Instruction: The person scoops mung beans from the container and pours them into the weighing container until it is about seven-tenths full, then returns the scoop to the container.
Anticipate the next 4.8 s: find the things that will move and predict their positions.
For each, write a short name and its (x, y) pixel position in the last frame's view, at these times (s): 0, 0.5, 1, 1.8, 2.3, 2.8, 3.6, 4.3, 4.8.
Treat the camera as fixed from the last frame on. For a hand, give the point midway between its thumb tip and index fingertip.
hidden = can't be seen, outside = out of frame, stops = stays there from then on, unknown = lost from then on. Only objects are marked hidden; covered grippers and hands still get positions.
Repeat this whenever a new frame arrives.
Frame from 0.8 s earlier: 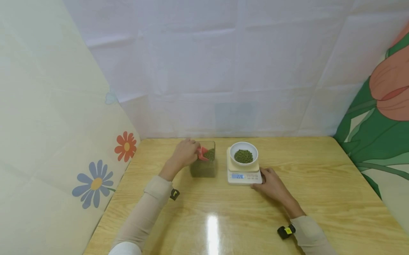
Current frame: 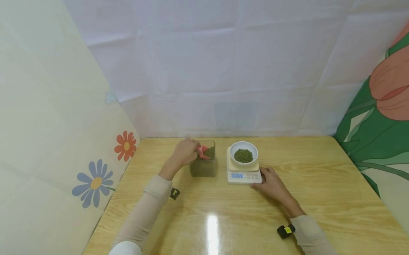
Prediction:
pink plastic scoop: (203, 152) (203, 151) (203, 151) (203, 150) (203, 149) (202, 148) (200, 145) (200, 143) (202, 141)
left hand: (200, 151) (199, 152) (199, 150) (199, 148) (199, 147) (197, 146) (193, 144) (193, 142) (196, 140)

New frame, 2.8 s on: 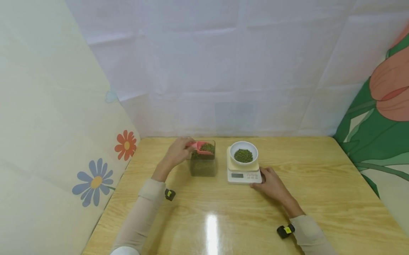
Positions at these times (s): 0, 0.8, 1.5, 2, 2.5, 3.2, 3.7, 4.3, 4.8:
pink plastic scoop: (203, 147) (200, 144) (200, 142) (202, 140) (206, 138) (212, 137) (217, 137) (222, 138) (227, 138)
left hand: (198, 146) (193, 144) (193, 142) (196, 140) (200, 139) (206, 137) (212, 137) (217, 137) (222, 137)

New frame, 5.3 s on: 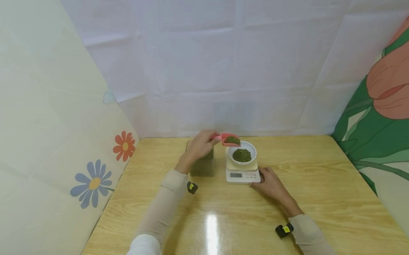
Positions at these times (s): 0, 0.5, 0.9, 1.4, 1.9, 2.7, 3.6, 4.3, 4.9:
pink plastic scoop: (228, 140) (230, 141) (231, 143) (231, 144) (230, 144) (230, 144) (231, 144) (227, 142) (218, 139)
left hand: (224, 138) (225, 140) (226, 141) (227, 142) (227, 143) (228, 142) (227, 142) (223, 140) (214, 138)

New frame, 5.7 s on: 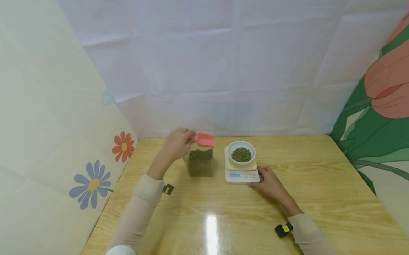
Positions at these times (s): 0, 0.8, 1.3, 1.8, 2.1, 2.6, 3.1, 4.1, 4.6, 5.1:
pink plastic scoop: (203, 140) (192, 141) (190, 143) (191, 146) (192, 147) (193, 149) (194, 150) (195, 151) (197, 151) (198, 152)
left hand: (198, 138) (186, 139) (185, 142) (186, 145) (187, 146) (190, 149) (191, 150) (191, 151) (195, 152) (196, 152)

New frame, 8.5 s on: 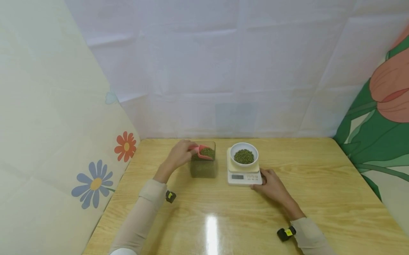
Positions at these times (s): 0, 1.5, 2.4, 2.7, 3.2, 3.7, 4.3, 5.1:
pink plastic scoop: (203, 151) (202, 148) (199, 146) (199, 146) (199, 144) (202, 141) (207, 139) (214, 138)
left hand: (200, 150) (197, 147) (193, 146) (192, 145) (192, 143) (194, 142) (200, 140) (208, 138)

